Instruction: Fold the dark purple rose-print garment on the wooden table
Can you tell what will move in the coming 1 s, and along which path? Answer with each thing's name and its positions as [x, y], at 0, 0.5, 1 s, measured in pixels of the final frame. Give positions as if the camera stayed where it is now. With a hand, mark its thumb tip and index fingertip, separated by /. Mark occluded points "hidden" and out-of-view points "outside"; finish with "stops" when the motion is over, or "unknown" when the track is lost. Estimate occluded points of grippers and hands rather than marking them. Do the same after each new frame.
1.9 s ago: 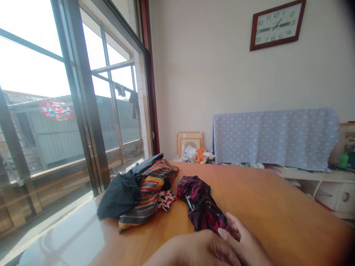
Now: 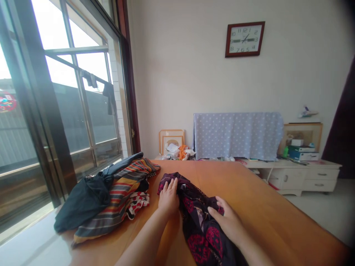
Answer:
dark purple rose-print garment: [200, 218] [198, 216] [195, 231]
left hand: [175, 198]/[176, 180] [172, 200]/[173, 199] [154, 198]/[152, 205]
right hand: [213, 209]/[216, 198] [217, 220]/[212, 200] [222, 216]/[225, 217]

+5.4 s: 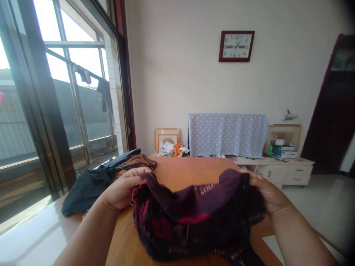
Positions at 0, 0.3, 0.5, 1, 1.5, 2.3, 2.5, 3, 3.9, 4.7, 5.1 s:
dark purple rose-print garment: [194, 222] [194, 220] [189, 193] [189, 191] [191, 194] [192, 206] [192, 208] [189, 204] [190, 203] [188, 206] [187, 204]
left hand: [149, 178]/[153, 178] [165, 173]/[166, 169] [163, 160]/[153, 153] [157, 187]/[154, 183] [163, 221]/[161, 220] [143, 211]/[139, 215] [157, 218]/[157, 221] [170, 225]/[172, 226] [169, 221]/[171, 225] [200, 257]/[200, 241] [189, 241]/[193, 242]
right hand: [244, 179]/[238, 176] [225, 174]/[222, 172] [227, 163]/[230, 157] [223, 187]/[221, 185] [228, 213]/[235, 218] [263, 213]/[262, 215] [255, 214]/[252, 215] [220, 236]/[218, 233] [223, 224]/[222, 229] [223, 214]/[224, 221] [241, 225]/[236, 221]

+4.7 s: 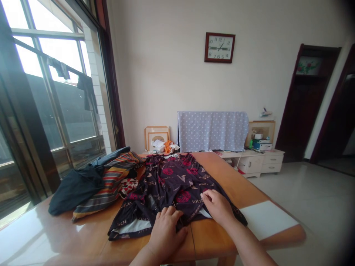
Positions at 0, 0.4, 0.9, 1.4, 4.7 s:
dark purple rose-print garment: [175, 192] [174, 192] [177, 210] [178, 211] [193, 208]
left hand: [184, 229]/[185, 218] [176, 220]/[179, 220] outside [154, 210]/[152, 204] [158, 170]/[156, 171]
right hand: [204, 196]/[205, 201] [219, 203]/[216, 201] [236, 237]/[233, 239] [224, 201]/[224, 191] [217, 172]/[216, 174]

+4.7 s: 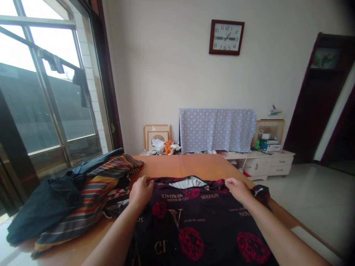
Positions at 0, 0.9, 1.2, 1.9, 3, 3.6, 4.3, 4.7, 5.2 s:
dark purple rose-print garment: [197, 228] [191, 216] [191, 214] [192, 208] [183, 216] [183, 216] [183, 216] [182, 220] [180, 223]
pile of striped, teal and patterned clothes: [80, 203] [80, 203] [80, 203] [80, 203] [88, 199] [83, 198] [80, 200] stops
left hand: [153, 181]/[152, 181] [166, 182]/[166, 182] [166, 173]/[168, 175] [175, 170]/[171, 162] [120, 198]/[123, 194] [105, 202]/[111, 196] [98, 208]/[109, 201] [132, 208]/[142, 197] [113, 185]/[110, 181]
right hand: [228, 183]/[225, 185] [209, 185]/[209, 183] [207, 174]/[208, 174] [209, 165]/[210, 166] [185, 198]/[183, 193] stops

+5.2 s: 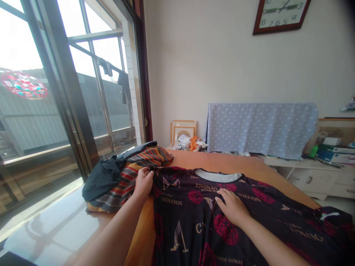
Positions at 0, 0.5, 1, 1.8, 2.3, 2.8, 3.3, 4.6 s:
dark purple rose-print garment: [214, 222] [213, 222] [215, 213] [217, 212] [217, 210] [217, 211] [218, 211] [228, 216]
left hand: [153, 171]/[150, 167] [165, 172]/[163, 167] [180, 172]/[181, 172] [182, 165]/[181, 163] [196, 167]/[195, 167] [196, 165]/[195, 166] [199, 167]/[198, 164] [223, 189]/[218, 186]
right hand: [218, 198]/[217, 193] [218, 198]/[217, 192] [219, 197]/[217, 191] [219, 196]/[217, 191] [219, 196]/[217, 190] [219, 196]/[217, 190] [219, 196]/[217, 190] [305, 210]/[307, 203]

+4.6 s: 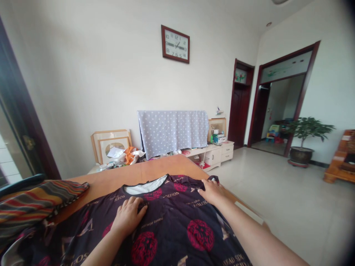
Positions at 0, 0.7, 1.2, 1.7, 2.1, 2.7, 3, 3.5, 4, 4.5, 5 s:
dark purple rose-print garment: [158, 229] [157, 226] [162, 217] [164, 212] [167, 212] [165, 210] [164, 211] [163, 211] [165, 206] [164, 209] [164, 211]
right hand: [201, 190]/[202, 183] [222, 180]/[223, 175] [212, 173]/[210, 172] [207, 177]/[205, 174] [206, 182]/[204, 179] [209, 175]/[207, 176] [210, 175]/[210, 173] [217, 182]/[218, 180] [208, 181]/[207, 184] [206, 196]/[206, 195] [223, 174]/[223, 172]

